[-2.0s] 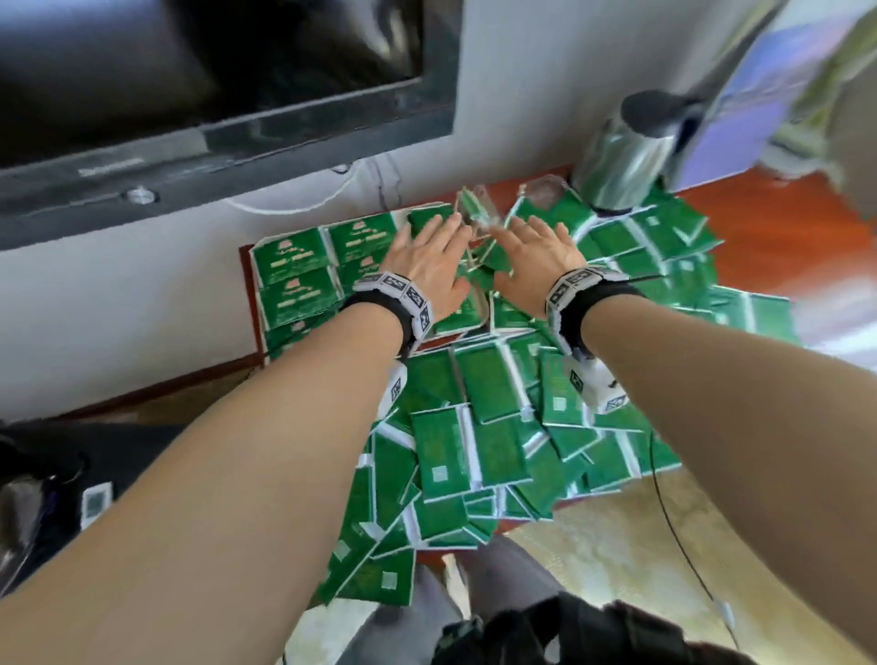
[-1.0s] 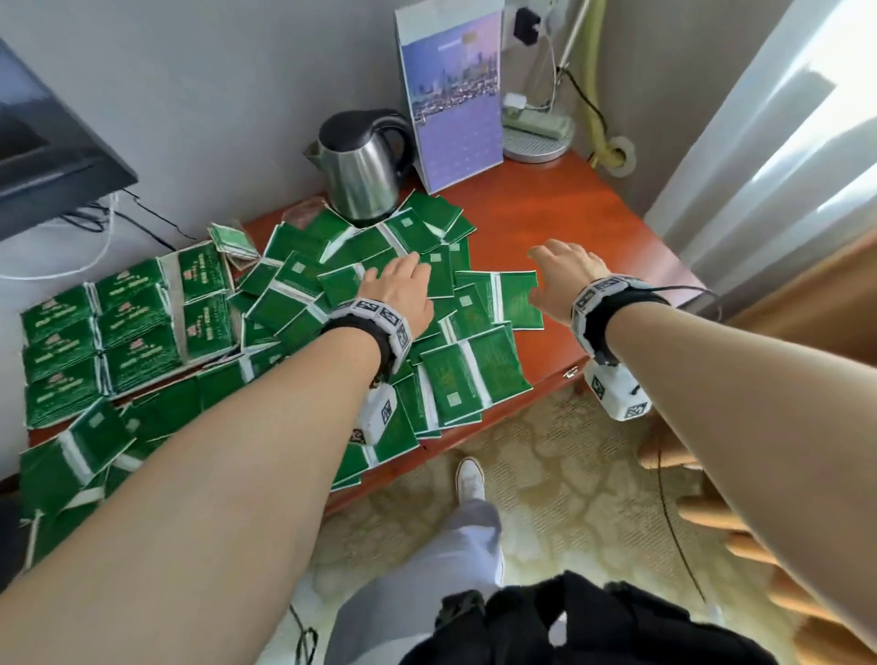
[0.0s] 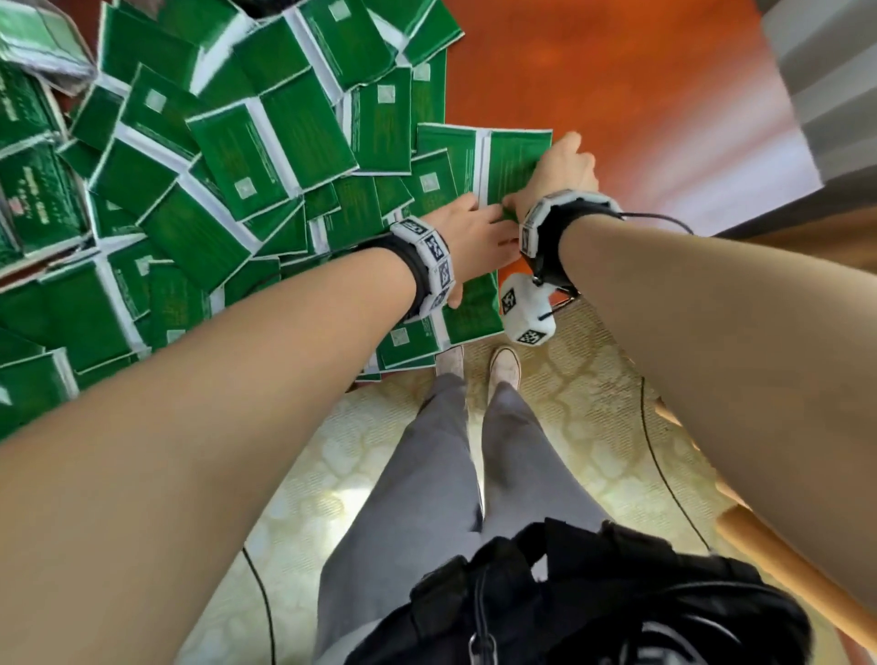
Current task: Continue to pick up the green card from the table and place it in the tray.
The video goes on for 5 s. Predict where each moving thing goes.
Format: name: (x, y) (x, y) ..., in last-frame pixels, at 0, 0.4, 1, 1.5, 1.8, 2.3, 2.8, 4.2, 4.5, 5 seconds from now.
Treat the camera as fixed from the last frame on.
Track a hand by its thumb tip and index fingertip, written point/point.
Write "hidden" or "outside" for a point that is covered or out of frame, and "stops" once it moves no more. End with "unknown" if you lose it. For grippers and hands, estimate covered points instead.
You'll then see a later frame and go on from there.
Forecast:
green card: (484, 159) (483, 160) (573, 129) (547, 136) (542, 135) (552, 124) outside hidden hidden outside
green card: (459, 304) (468, 304) (480, 198) (492, 221) (504, 225) (494, 187) outside hidden hidden outside
left hand: (457, 300)/(501, 243) (462, 313)/(465, 259) (469, 144)/(453, 135) (467, 260)/(487, 177) (468, 257)/(499, 178) (473, 188)/(501, 143) outside unknown
right hand: (508, 196)/(558, 160) (511, 189)/(532, 172) (628, 114)/(615, 120) (548, 210)/(570, 117) (549, 175)/(559, 109) (581, 146)/(579, 85) outside unknown

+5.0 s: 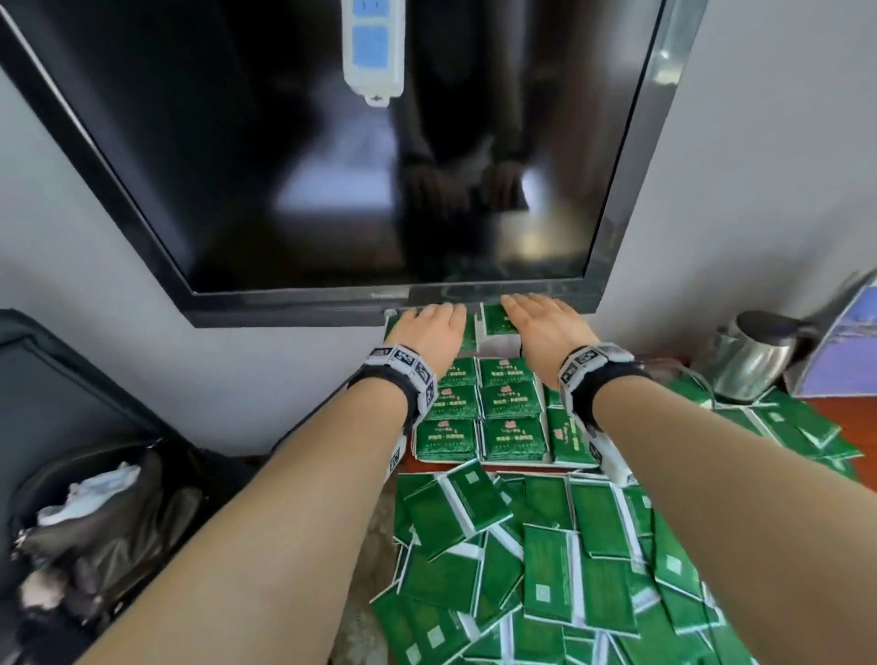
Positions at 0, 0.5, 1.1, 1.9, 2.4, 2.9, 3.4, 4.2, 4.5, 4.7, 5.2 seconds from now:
green card: (502, 318) (498, 438) (504, 437) (513, 433) stops
green card: (433, 329) (441, 436) (449, 434) (454, 436) stops
left hand: (440, 337)/(458, 298) (441, 447)/(459, 415) (452, 447)/(473, 410) (512, 427)/(502, 377) (687, 464)/(688, 403) outside outside/(867, 526) (775, 419)/(791, 413) (783, 430)/(804, 425) (777, 433)/(798, 422) (779, 433)/(778, 421)
right hand: (537, 339)/(508, 289) (530, 447)/(500, 417) (517, 447)/(494, 413) (526, 418)/(518, 372) (754, 477)/(768, 412) outside outside outside/(853, 428) (826, 416)/(807, 400) (816, 421)/(801, 403) (814, 422)/(816, 417)

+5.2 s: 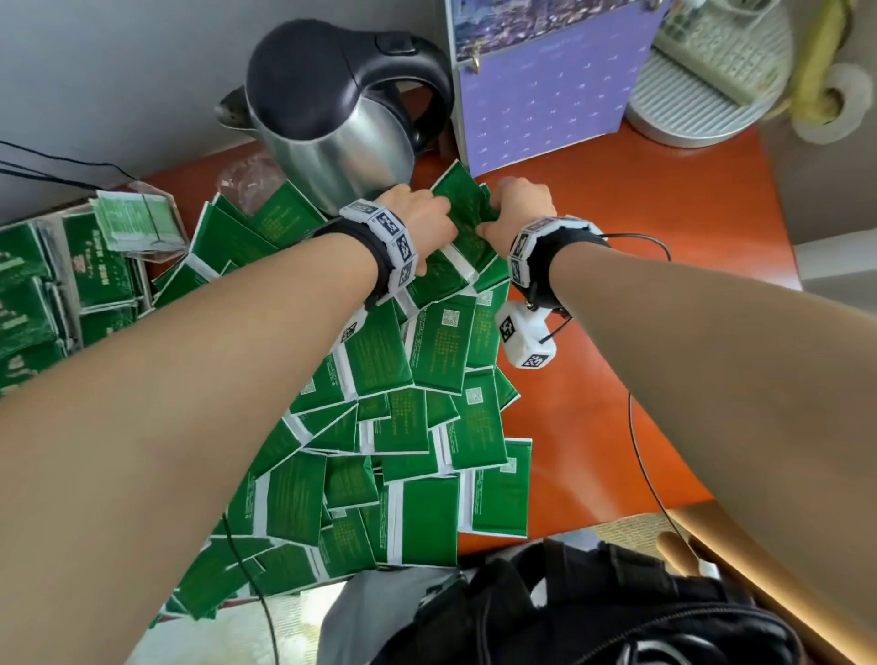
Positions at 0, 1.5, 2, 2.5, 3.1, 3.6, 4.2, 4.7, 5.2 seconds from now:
green card: (463, 233) (611, 249) (613, 255) (633, 257) (647, 220) (251, 251) (33, 305) (96, 278) (102, 269)
green card: hidden (561, 304) (556, 311) (565, 311) (557, 280) (162, 381) (33, 434) (112, 357) (125, 331)
left hand: (418, 266)/(432, 237) (549, 341)/(580, 274) (548, 345)/(579, 282) (573, 316)/(587, 276) (573, 282)/(580, 232) (162, 392)/(132, 308) (24, 431)/outside (115, 351)/(70, 332) (165, 328)/(77, 333)
right hand: (484, 224)/(496, 209) (617, 315)/(630, 233) (604, 302)/(627, 231) (620, 277)/(626, 224) (675, 244)/(654, 177) (333, 265)/(192, 213) (83, 294)/outside (94, 265)/(57, 297) (157, 279)/(63, 283)

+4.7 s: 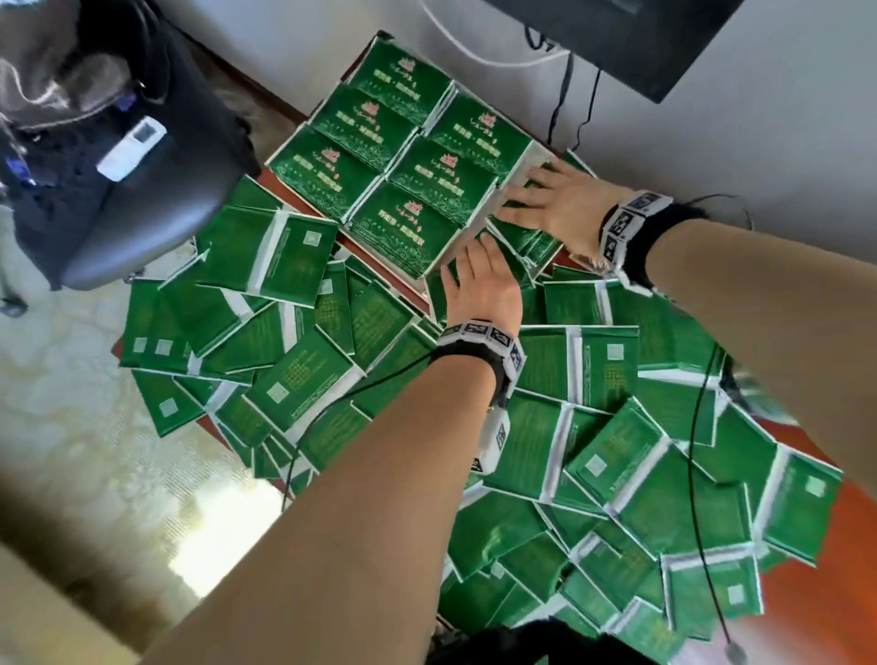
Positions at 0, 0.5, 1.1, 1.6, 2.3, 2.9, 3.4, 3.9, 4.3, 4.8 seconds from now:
green card: (534, 222) (535, 217) (547, 204) stops
green card: (477, 278) (498, 268) (501, 262) (498, 260) (480, 277) stops
green card: (729, 566) (729, 566) (729, 566) (729, 566) (729, 566) (729, 566) (729, 566) (723, 567) (737, 584) (776, 631)
green card: (574, 365) (574, 365) (574, 365) (574, 365) (574, 365) (574, 365) (574, 365) (626, 451) (628, 451) (627, 460)
left hand: (492, 283)/(479, 235) (528, 301)/(472, 235) (527, 285)/(463, 245) (532, 281)/(467, 233) (650, 441)/(657, 371) outside (640, 508)/(622, 450) (610, 473)/(575, 402) (615, 473)/(577, 417) (611, 452)/(596, 443)
right hand: (556, 221)/(498, 204) (562, 266)/(506, 196) (550, 267)/(494, 210) (552, 270)/(502, 204) (753, 501)/(750, 427) outside outside (708, 571)/(722, 605) (724, 585)/(729, 621) (813, 651)/(810, 660)

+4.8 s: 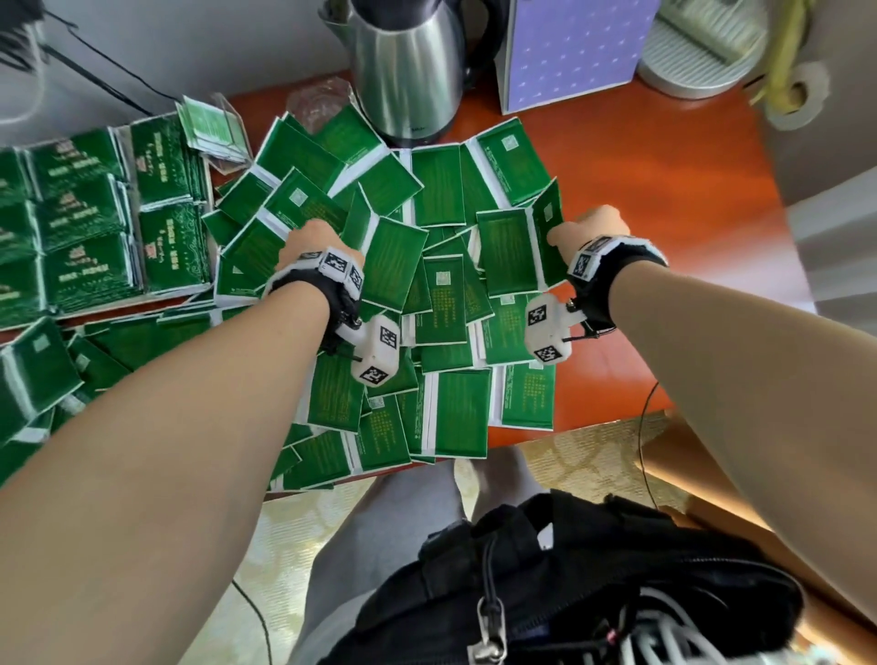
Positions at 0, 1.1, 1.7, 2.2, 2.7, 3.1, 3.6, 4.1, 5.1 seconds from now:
green card: (523, 247) (497, 243) (317, 110) hidden hidden hidden outside (27, 192) (69, 166)
green card: (377, 254) (401, 249) (263, 48) hidden hidden outside outside (19, 204) (27, 186)
left hand: (347, 258)/(331, 263) (391, 286)/(398, 250) (76, 217)/(120, 41) unknown
right hand: (564, 235)/(568, 242) (522, 272)/(514, 212) (427, 184)/(300, 31) unknown

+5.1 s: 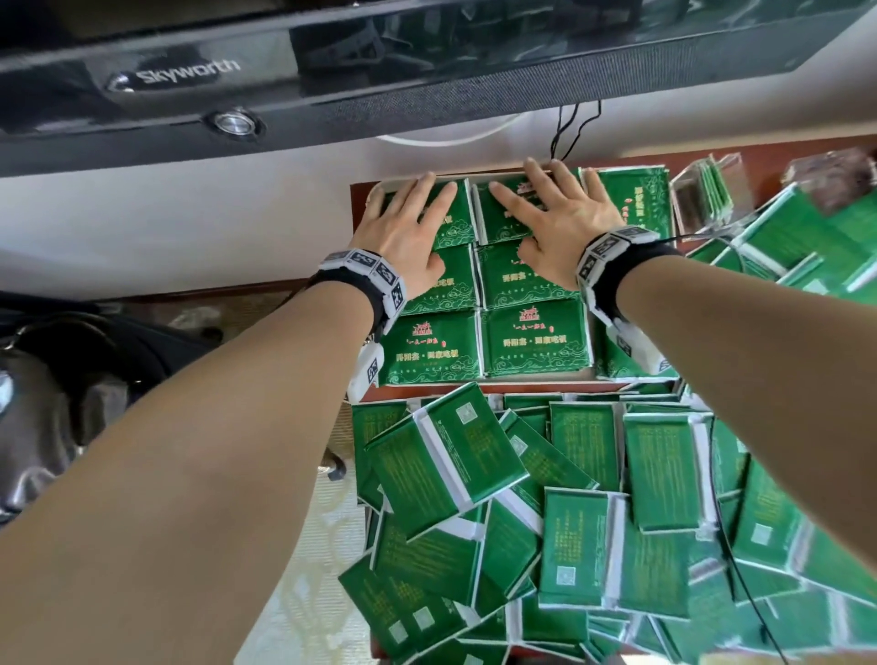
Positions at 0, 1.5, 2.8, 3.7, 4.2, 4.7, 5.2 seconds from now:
left hand: (432, 257)/(444, 185) outside outside outside outside outside outside
right hand: (517, 239)/(496, 178) outside outside outside outside outside outside

